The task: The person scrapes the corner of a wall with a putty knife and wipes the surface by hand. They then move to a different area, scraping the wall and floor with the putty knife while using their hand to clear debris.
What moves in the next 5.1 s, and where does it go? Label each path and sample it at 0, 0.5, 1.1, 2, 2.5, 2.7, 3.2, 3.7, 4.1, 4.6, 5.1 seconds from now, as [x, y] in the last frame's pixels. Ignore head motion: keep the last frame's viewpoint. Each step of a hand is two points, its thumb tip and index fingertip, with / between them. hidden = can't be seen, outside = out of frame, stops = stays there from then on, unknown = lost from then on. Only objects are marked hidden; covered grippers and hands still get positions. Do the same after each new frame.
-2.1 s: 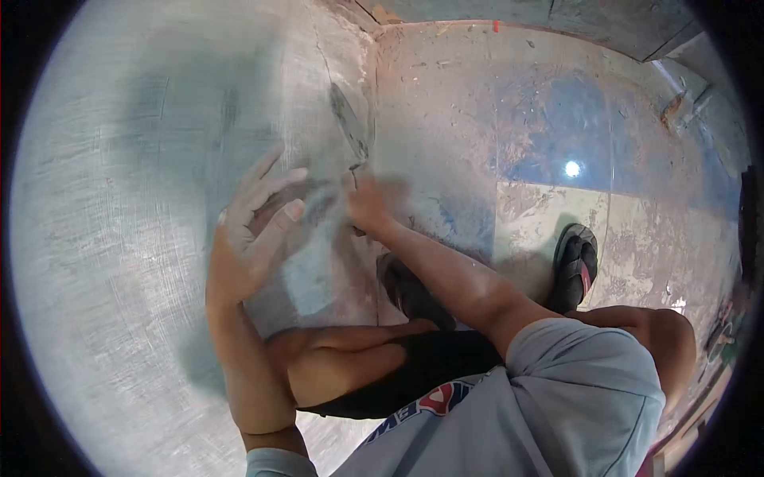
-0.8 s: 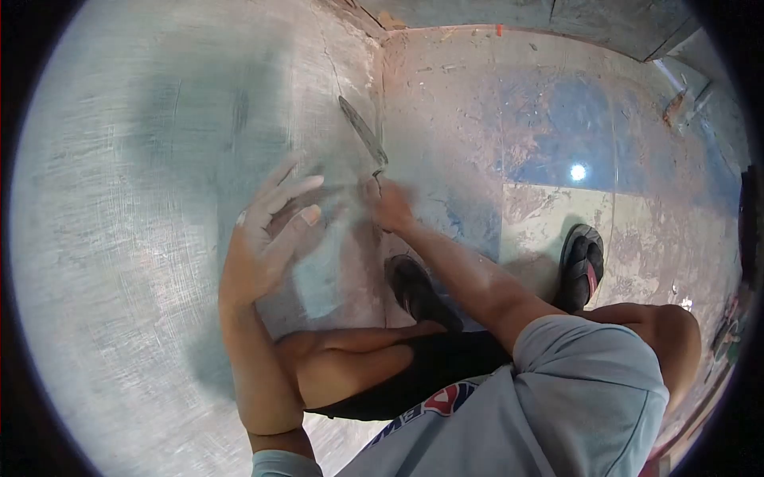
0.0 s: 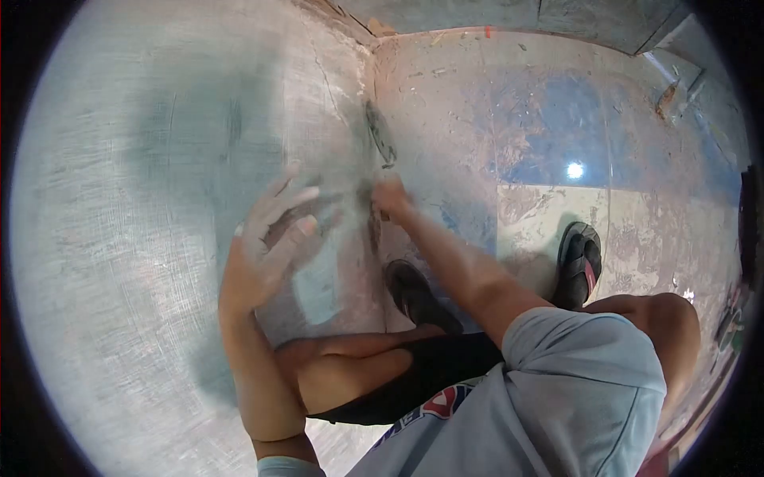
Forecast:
metal trowel (putty knife): [384, 143] [448, 96] [531, 80] [403, 166] [370, 182] [341, 179] [379, 183] [344, 173] [353, 169] [345, 174] [369, 167]
left hand: [313, 229]/[315, 199] [343, 192]/[343, 170] [362, 148]/[356, 138] [449, 343]/[435, 296] [361, 415]/[348, 359] [337, 424]/[327, 364] [344, 368]/[329, 324] [323, 246]/[316, 220] [329, 268]/[328, 245] [308, 279]/[306, 256] [316, 285]/[314, 263]
right hand: [368, 181]/[368, 186] [434, 124]/[430, 132] [518, 107]/[508, 117] [404, 181]/[416, 187] [352, 230]/[357, 232] [342, 237]/[344, 232] [358, 230]/[365, 229] [338, 229]/[345, 221] [341, 226]/[346, 221] [339, 225]/[347, 225] [349, 217]/[356, 214]

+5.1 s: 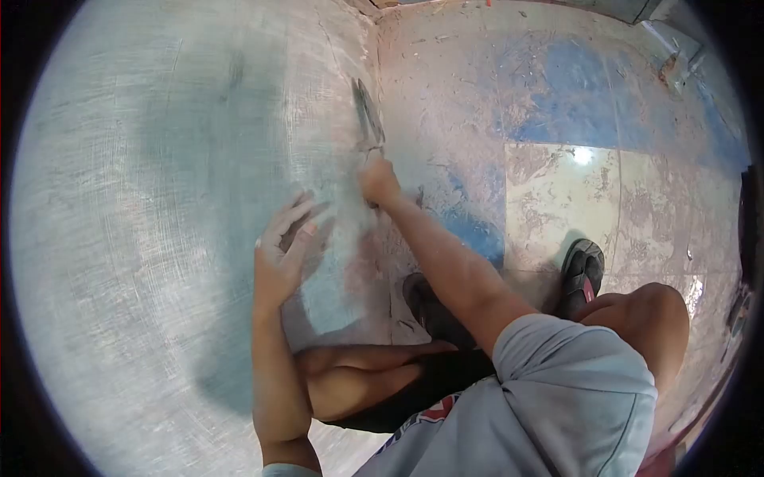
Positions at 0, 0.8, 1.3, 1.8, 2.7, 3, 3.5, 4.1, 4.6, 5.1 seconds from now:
metal trowel (putty knife): [372, 126] [346, 110] [363, 111] [356, 117] [373, 124] [374, 130] [378, 133] [359, 150] [385, 153] [349, 152]
left hand: [311, 228]/[311, 207] [312, 220]/[312, 199] [317, 220]/[315, 196] [317, 224]/[317, 203] [315, 219]/[316, 196] [323, 213]/[323, 188] [328, 207]/[329, 186] [332, 208]/[333, 189] [330, 211]/[331, 187] [320, 214]/[323, 189]
right hand: [351, 177]/[359, 175] [339, 169]/[349, 163] [341, 155]/[357, 152] [341, 157]/[355, 153] [359, 190]/[364, 188] [362, 183]/[369, 184] [368, 171]/[377, 180] [363, 194]/[369, 194] [366, 205]/[369, 210] [347, 201]/[353, 194]

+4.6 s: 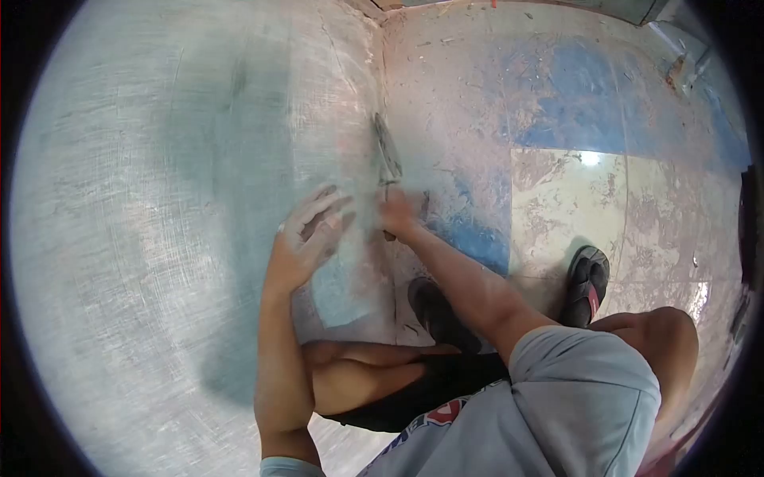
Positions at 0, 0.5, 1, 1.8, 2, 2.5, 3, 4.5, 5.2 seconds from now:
metal trowel (putty knife): [390, 159] [354, 158] [378, 155] [390, 155] [393, 152] [385, 147] [384, 147] [366, 150] [363, 125]
left hand: [333, 220]/[335, 195] [323, 223]/[327, 198] [326, 230]/[329, 204] [337, 235]/[337, 209] [333, 236]/[333, 209] [338, 232]/[339, 204] [336, 243]/[337, 213] [329, 245]/[326, 215] [330, 249]/[329, 216]
right hand: [371, 210]/[374, 215] [351, 207]/[358, 200] [361, 202]/[368, 205] [382, 198]/[385, 196] [382, 191]/[384, 198] [380, 189]/[383, 196] [367, 205]/[367, 209] [358, 191]/[362, 194] [360, 160]/[358, 170]

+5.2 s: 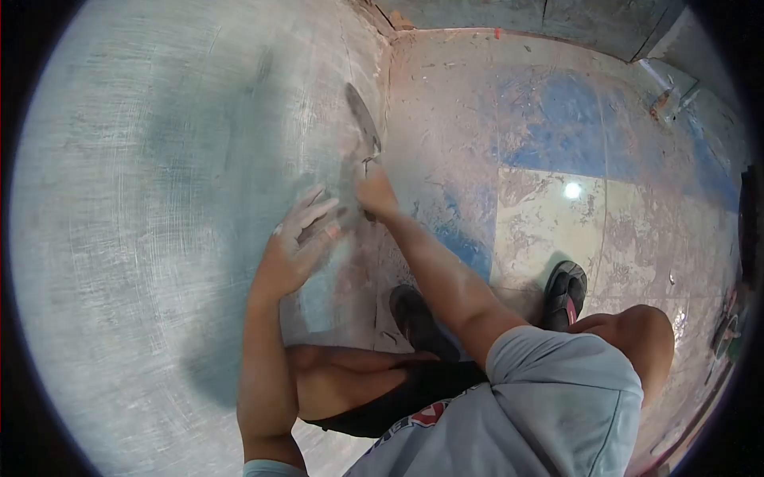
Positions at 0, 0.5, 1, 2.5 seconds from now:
metal trowel (putty knife): [366, 131] [399, 139] [459, 116] [342, 178]
left hand: [331, 232]/[333, 203] [340, 219]/[342, 196] [352, 235]/[350, 213] [329, 265]/[332, 235]
right hand: [360, 163]/[357, 173] [394, 169]/[407, 169] [450, 139]/[473, 130] [353, 209]/[354, 204]

